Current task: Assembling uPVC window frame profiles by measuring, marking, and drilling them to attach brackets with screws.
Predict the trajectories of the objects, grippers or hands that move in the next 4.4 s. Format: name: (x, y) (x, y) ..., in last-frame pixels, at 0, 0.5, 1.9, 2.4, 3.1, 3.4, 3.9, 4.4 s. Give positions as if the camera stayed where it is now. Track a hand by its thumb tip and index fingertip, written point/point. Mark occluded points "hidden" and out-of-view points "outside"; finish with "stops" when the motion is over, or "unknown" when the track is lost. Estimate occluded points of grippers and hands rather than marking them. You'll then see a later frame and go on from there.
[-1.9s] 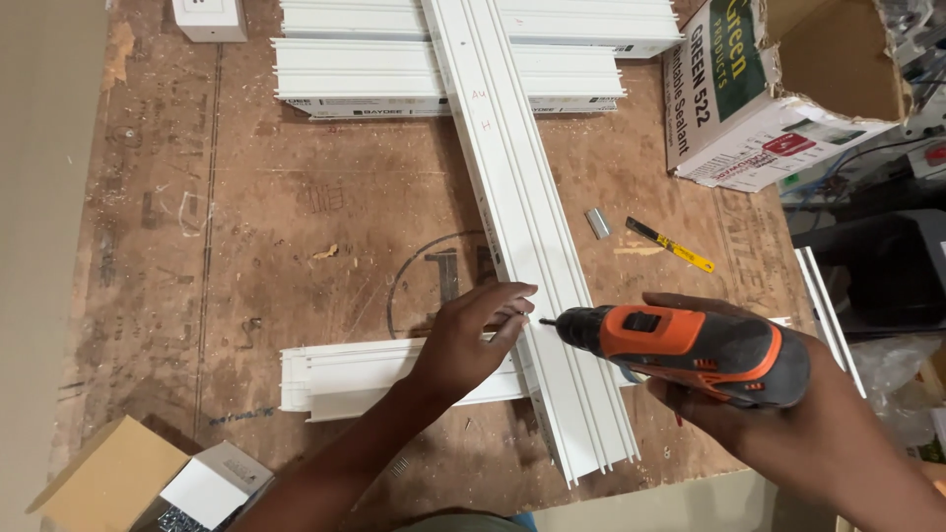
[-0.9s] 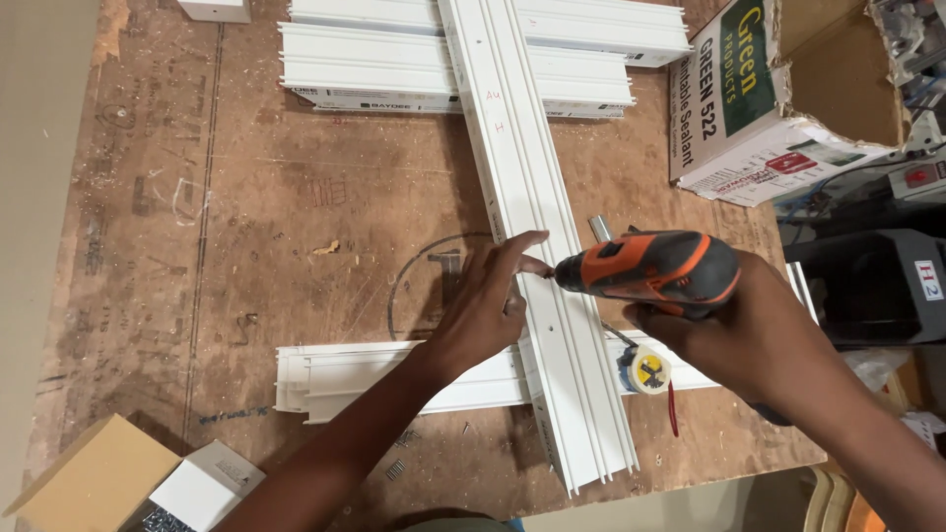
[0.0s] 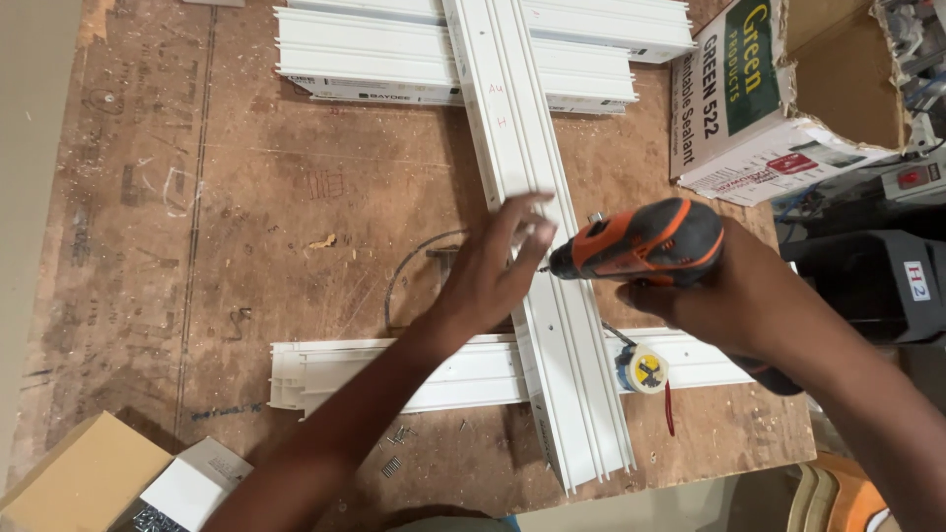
orange and black cordless drill: (650, 247) (673, 229) (655, 229) (647, 222) (640, 233) (667, 265) (730, 343) (716, 347)
long white uPVC profile: (531, 214) (531, 214) (531, 214) (531, 214) (531, 214) (531, 214) (533, 185) (530, 194)
left hand: (542, 245)/(555, 197) (732, 231)/(717, 217) (702, 245)/(692, 222) (699, 242)/(685, 215) (722, 271)/(698, 226) (691, 251)/(669, 170) (556, 296)/(485, 246) (547, 294)/(484, 244)
right hand: (620, 295)/(610, 247) (622, 282)/(643, 259) (628, 293)/(641, 241) (628, 289)/(641, 241) (635, 298)/(640, 229) (657, 312)/(651, 257) (723, 378)/(746, 304) (703, 397)/(742, 322)

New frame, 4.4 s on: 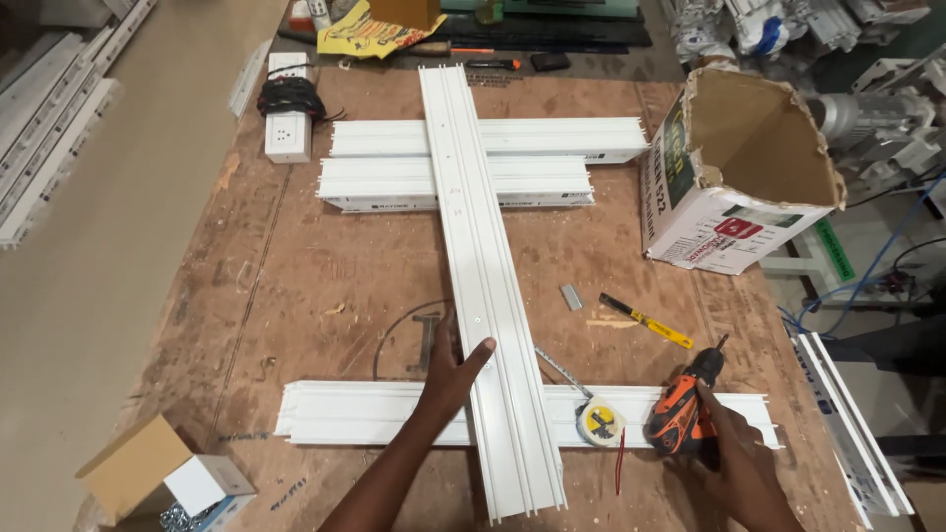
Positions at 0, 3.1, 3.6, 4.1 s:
long white uPVC profile: (479, 263) outside outside hidden
left hand: (492, 340)/(455, 307) outside unknown
right hand: (678, 461)/(703, 380) outside unknown

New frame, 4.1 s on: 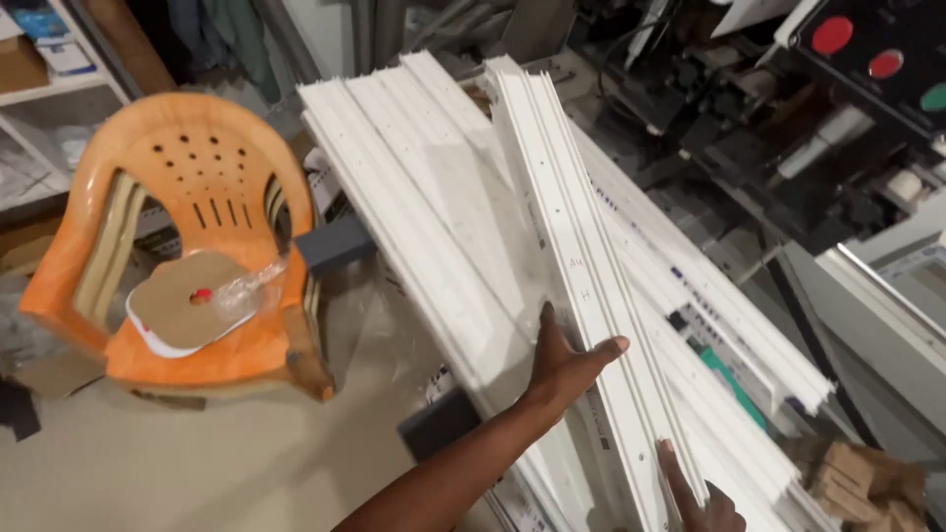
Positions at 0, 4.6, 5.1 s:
right hand: outside/(682, 474) outside unknown

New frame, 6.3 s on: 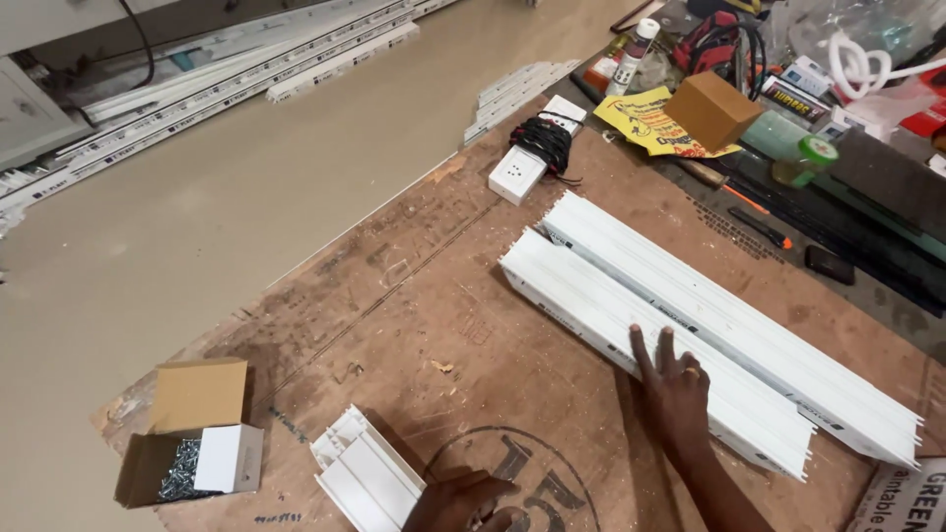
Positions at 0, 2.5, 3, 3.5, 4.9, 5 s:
medium white uPVC profile: (720, 318) (675, 330) (718, 308) (642, 359) (553, 529) (562, 515)
short white uPVC profile: (650, 352) (598, 393) stops
right hand: (621, 376)/(633, 325) (644, 366)/(666, 284) (654, 338)/(695, 265) (602, 383)/(677, 295) outside outside

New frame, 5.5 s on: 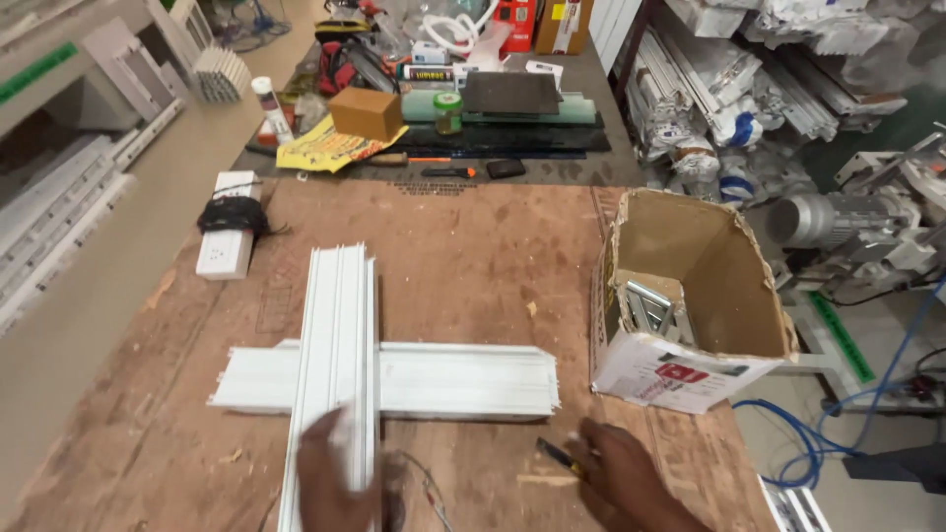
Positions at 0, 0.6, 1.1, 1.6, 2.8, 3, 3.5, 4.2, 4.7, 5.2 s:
medium white uPVC profile: (334, 429) (365, 373) stops
small grey metal bracket: (612, 424) (774, 400) hidden hidden hidden hidden hidden hidden hidden hidden
bunch of metal brackets: hidden hidden hidden hidden (672, 289) (671, 289) (676, 301) (695, 289) (753, 290) (737, 471)
left hand: (400, 452)/(349, 405) (662, 376)/(667, 371) (661, 397)/(665, 385) (668, 425)/(672, 404) (676, 424)/(681, 406) (675, 422)/(679, 406) (674, 420)/(680, 402) (673, 400)/(680, 386) (677, 401)/(680, 377) (670, 365)/(688, 354)
right hand: (579, 448)/(579, 436) (780, 415)/(771, 376) (658, 336)/(686, 310) (637, 354)/(679, 285) (659, 330)/(670, 299) (652, 326)/(673, 299) (654, 332)/(680, 292) (682, 299)/(703, 275) (737, 306)/(751, 262) (775, 528)/(744, 468)

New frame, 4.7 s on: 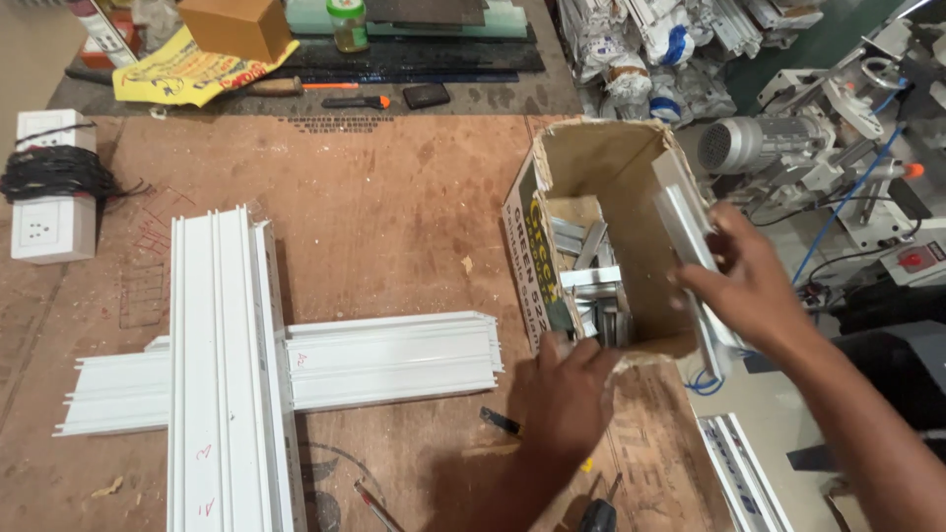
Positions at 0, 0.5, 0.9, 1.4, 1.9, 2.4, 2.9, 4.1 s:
Green 522 sealant cardboard box: (606, 247) (628, 246) (625, 240) (623, 242) (627, 260) (627, 261) (634, 268) (636, 265)
bunch of metal brackets: (695, 259) (664, 455) (525, 439) (488, 411) stops
left hand: (610, 385)/(613, 356) (604, 349)/(622, 333) (601, 353)/(620, 335) (598, 356)/(620, 340) (591, 412)/(609, 387) (578, 419)/(607, 392) (574, 423)/(601, 396) (580, 413)/(602, 386)
right hand: (676, 276)/(693, 222) (702, 509)/(674, 447) (569, 465)/(539, 436) (679, 423)/(643, 399) (623, 300)/(609, 264) (589, 292)/(575, 271) (576, 329)/(560, 298) (595, 328)/(577, 297)

